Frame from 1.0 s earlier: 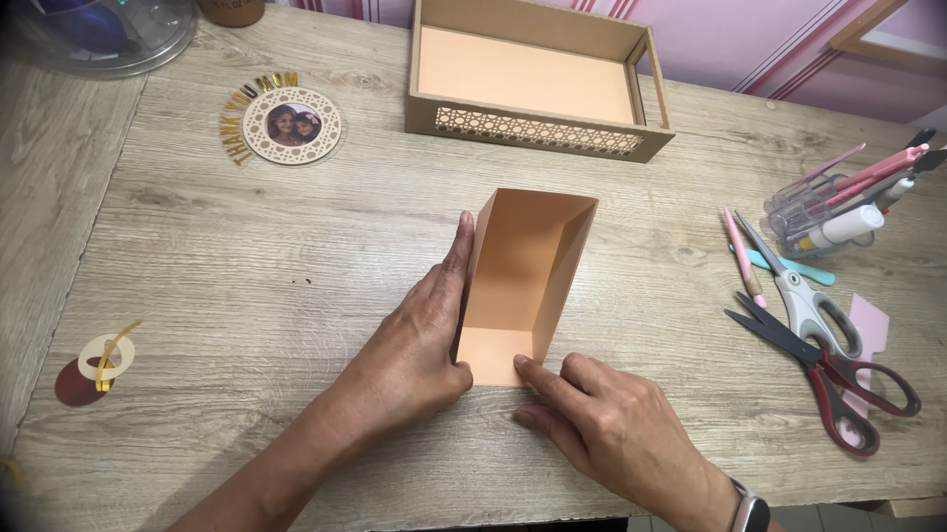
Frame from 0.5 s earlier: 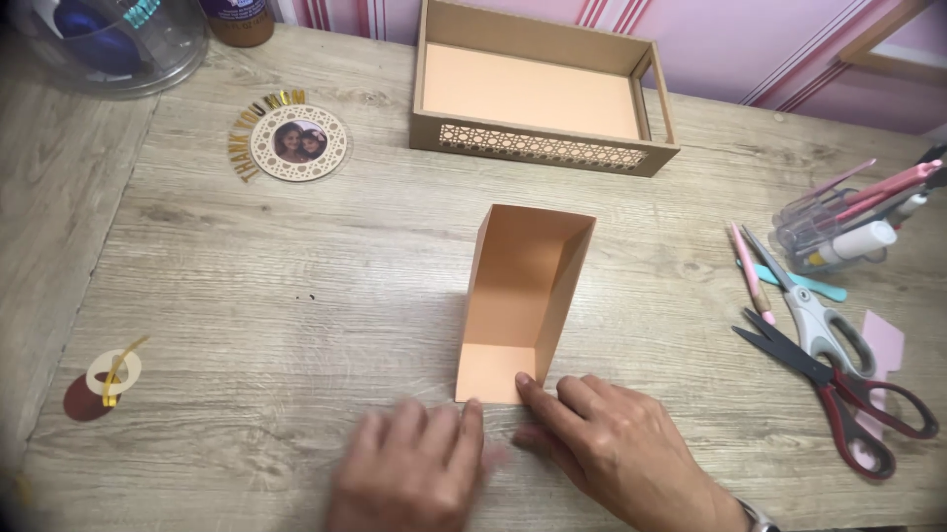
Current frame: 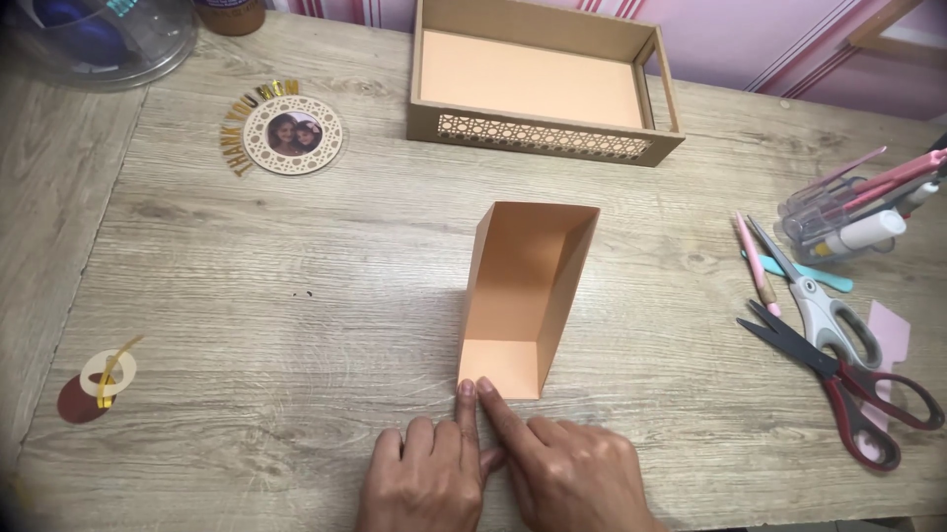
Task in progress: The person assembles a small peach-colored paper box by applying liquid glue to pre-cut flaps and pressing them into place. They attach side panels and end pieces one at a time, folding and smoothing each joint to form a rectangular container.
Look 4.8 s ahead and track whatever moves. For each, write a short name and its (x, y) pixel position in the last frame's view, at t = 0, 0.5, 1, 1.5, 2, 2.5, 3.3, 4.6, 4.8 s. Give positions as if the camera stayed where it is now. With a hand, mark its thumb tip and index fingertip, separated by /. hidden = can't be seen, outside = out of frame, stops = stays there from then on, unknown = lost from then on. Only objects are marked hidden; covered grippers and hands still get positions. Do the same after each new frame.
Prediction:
left hand: (509, 436)/(466, 379) (517, 447)/(468, 381) (497, 416)/(465, 380) (511, 423)/(476, 383) (532, 435)/(505, 373) (543, 432)/(501, 375) (531, 428)/(500, 378) (515, 430)/(486, 387) (498, 432)/(485, 387)
right hand: (519, 440)/(488, 384) (549, 433)/(527, 383) (510, 410)/(474, 345) (541, 410)/(510, 350) (521, 399)/(522, 331) (545, 433)/(528, 368) (544, 416)/(511, 354) (555, 431)/(527, 381) (548, 360)/(614, 291)

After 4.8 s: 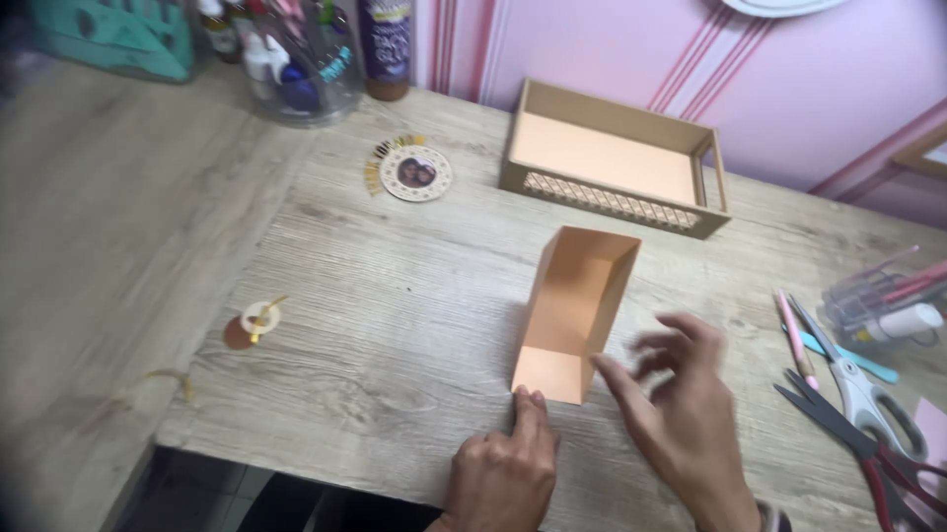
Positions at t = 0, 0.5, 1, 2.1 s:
peach paper box: (574, 312) (594, 339) (591, 325) (578, 282)
left hand: (540, 434)/(534, 393) (522, 364)/(549, 241) (534, 360)/(560, 243) (523, 240)/(533, 239)
right hand: (594, 370)/(656, 324) (621, 304)/(615, 264) (642, 372)/(656, 261) (625, 261)/(628, 256)

